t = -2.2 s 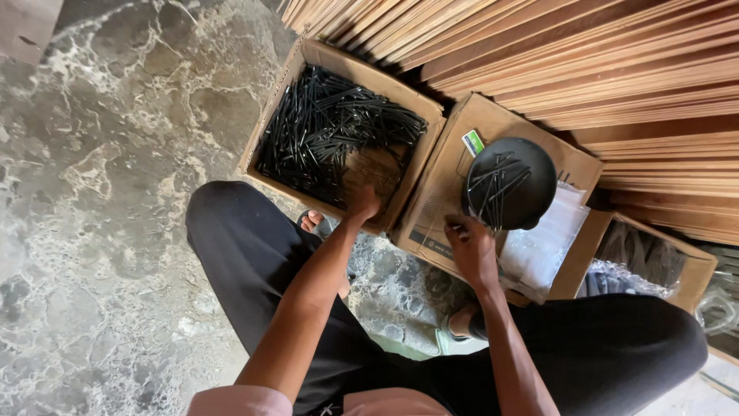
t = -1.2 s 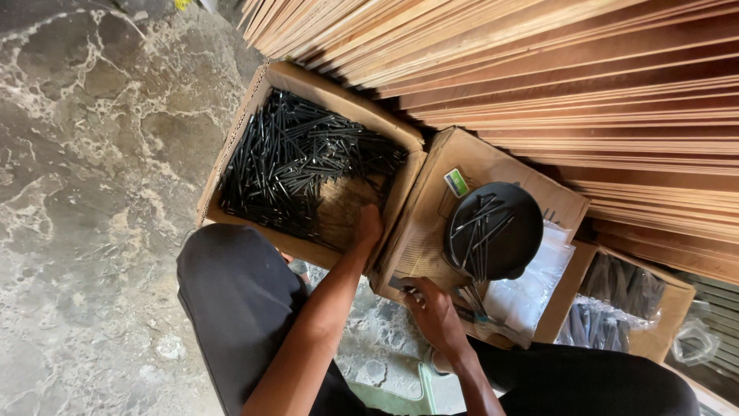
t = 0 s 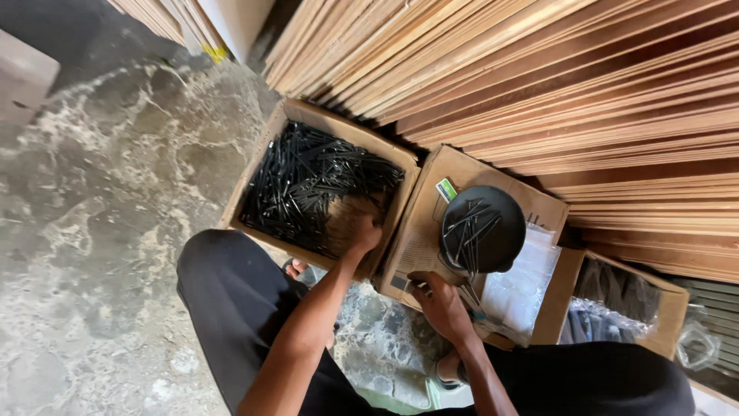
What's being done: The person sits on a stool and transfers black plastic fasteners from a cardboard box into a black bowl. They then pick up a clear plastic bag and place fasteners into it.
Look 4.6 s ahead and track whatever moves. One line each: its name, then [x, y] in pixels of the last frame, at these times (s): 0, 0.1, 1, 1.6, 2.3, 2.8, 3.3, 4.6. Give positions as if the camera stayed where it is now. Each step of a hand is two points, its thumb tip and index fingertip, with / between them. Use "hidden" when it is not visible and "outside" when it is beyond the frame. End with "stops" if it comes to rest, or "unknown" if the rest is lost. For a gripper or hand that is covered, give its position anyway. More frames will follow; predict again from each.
black plastic fastener: hidden hidden hidden hidden hidden [380, 218] [495, 255] hidden
left hand: [376, 229]/[376, 228] [383, 221]/[382, 218] [375, 232]/[371, 230] [365, 246]/[364, 245] [371, 248]/[371, 251] [377, 225]/[378, 223] [472, 276]/[476, 268] [376, 238]/[375, 232]
right hand: [410, 287]/[409, 277] [416, 286]/[415, 277] [482, 264]/[491, 253] [428, 275]/[425, 269] [415, 268]/[413, 262] [422, 276]/[422, 267] [483, 261]/[476, 262] [413, 274]/[411, 269]

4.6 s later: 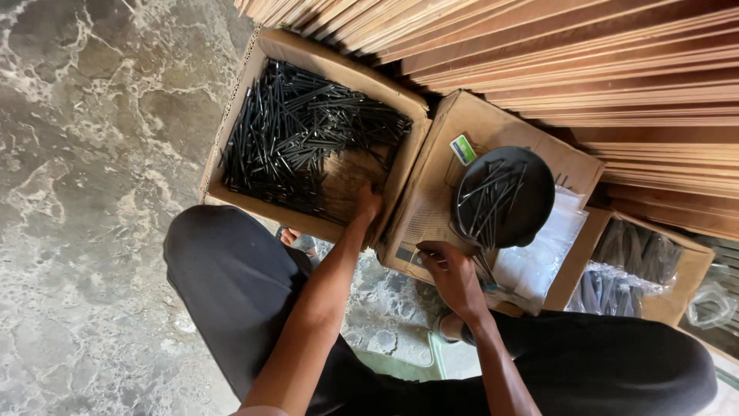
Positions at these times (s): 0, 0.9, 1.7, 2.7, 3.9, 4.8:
black plastic fastener: hidden [376, 178] [500, 235] hidden hidden hidden
left hand: [376, 194]/[375, 186] [381, 180]/[378, 175] [480, 248]/[489, 240] [327, 204]/[323, 188] [456, 223]/[456, 195] [339, 209]/[336, 210]
right hand: [420, 255]/[417, 247] [425, 258]/[420, 247] [502, 240]/[499, 236] [390, 268]/[387, 259] [482, 254]/[479, 242] [442, 253]/[443, 239]

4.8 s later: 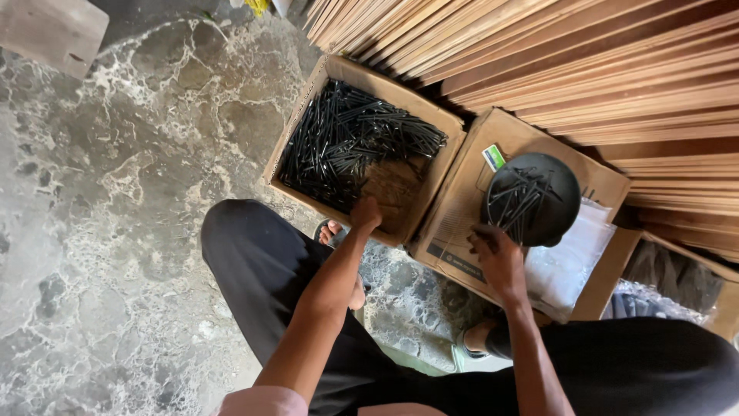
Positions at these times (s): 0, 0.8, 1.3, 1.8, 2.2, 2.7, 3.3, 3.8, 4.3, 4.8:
black plastic fastener: hidden hidden [374, 182] [436, 164] [529, 217] hidden hidden hidden hidden hidden
black plastic fastener: hidden hidden hidden hidden hidden hidden hidden hidden [448, 168] [492, 198]
left hand: [376, 211]/[373, 213] [356, 195]/[352, 183] [377, 186]/[374, 174] [438, 171]/[441, 161] [514, 226]/[537, 209] [391, 213]/[390, 202] [361, 199]/[351, 179] [363, 200]/[366, 201] [457, 170]/[454, 166] [487, 199]/[489, 194]
right hand: [473, 238]/[474, 228] [446, 236]/[444, 230] [447, 233]/[443, 227] [468, 251]/[466, 237] [491, 249]/[485, 256] [504, 251]/[511, 239] [439, 248]/[437, 242] [439, 243]/[437, 238] [463, 244]/[465, 228] [491, 241]/[492, 237]

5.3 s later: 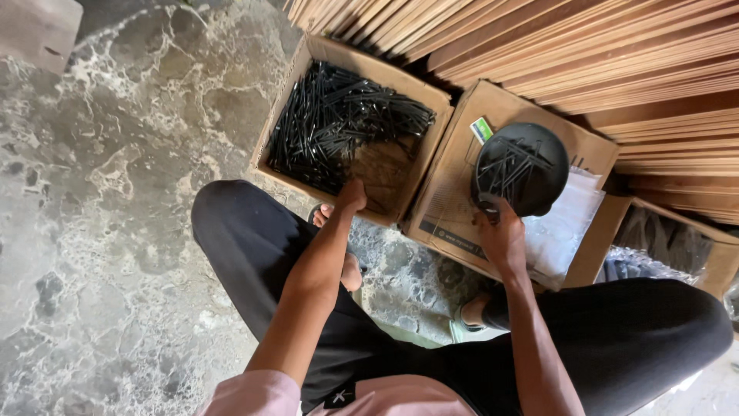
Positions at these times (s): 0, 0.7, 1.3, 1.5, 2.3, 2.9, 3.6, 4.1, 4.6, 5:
black plastic fastener: hidden hidden [399, 144] [430, 139] hidden hidden hidden hidden hidden hidden
left hand: [363, 193]/[362, 194] [371, 191]/[371, 190] [394, 156]/[390, 147] [438, 140]/[437, 137] [439, 165]/[438, 157] [413, 173]/[411, 169] [353, 195]/[354, 195] [361, 200]/[360, 205] [360, 186]/[358, 186] [382, 170]/[385, 160]
right hand: [478, 211]/[482, 200] [440, 209]/[440, 198] [446, 213]/[445, 201] [457, 214]/[456, 208] [529, 212]/[532, 204] [530, 213]/[531, 204] [449, 216]/[446, 208] [440, 212]/[437, 204] [439, 213]/[437, 204] [443, 218]/[441, 207]

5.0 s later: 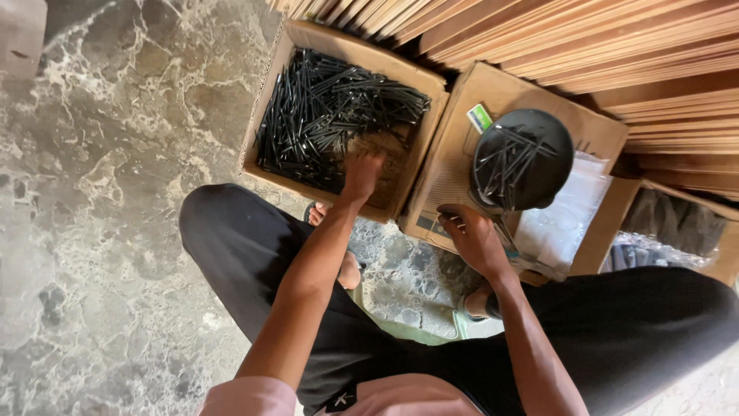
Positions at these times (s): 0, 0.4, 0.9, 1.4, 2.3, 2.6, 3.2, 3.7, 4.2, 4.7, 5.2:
black plastic fastener: [375, 156] [459, 159] hidden hidden hidden hidden hidden hidden hidden hidden hidden
black plastic fastener: hidden hidden hidden hidden hidden [374, 154] [488, 165] hidden hidden hidden hidden
left hand: [378, 165]/[380, 154] [473, 168]/[471, 155] [478, 153]/[475, 149] [378, 188]/[375, 182] [342, 177]/[342, 177] [378, 159]/[377, 151] [496, 174]/[492, 165] [464, 146]/[463, 145] [425, 165]/[424, 160] [399, 184]/[397, 178] [345, 177]/[340, 168]
right hand: [442, 220]/[439, 208] [465, 222]/[465, 215] [502, 213]/[504, 206] [472, 223]/[469, 211] [428, 218]/[424, 211] [432, 227]/[430, 217] [469, 226]/[470, 220] [524, 211]/[530, 199] [553, 226]/[554, 209] [496, 217]/[496, 206] [426, 220]/[424, 211]

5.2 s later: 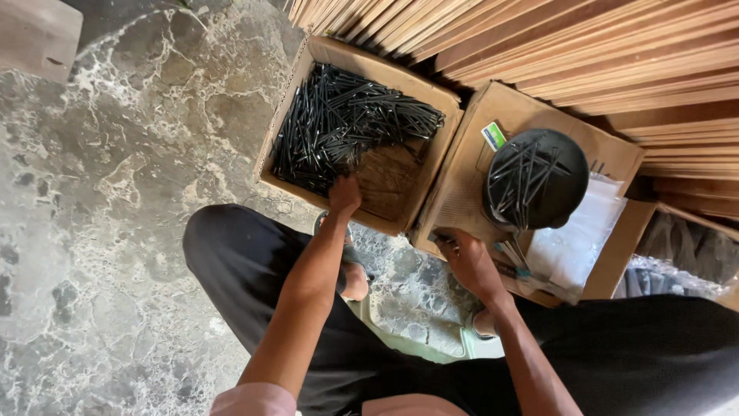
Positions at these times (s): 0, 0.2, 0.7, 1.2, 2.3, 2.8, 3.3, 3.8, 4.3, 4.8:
left hand: [358, 191]/[353, 182] [354, 188]/[348, 183] [353, 188]/[351, 190] [420, 159]/[429, 149] [376, 209]/[375, 208] [352, 190]/[344, 186] [347, 184]/[340, 186] [359, 192]/[349, 193] [355, 185]/[349, 186] [357, 183]/[338, 175]
right hand: [440, 239]/[437, 230] [438, 237]/[435, 227] [442, 233]/[439, 226] [467, 238]/[467, 228] [493, 251]/[488, 243] [450, 234]/[452, 227] stops

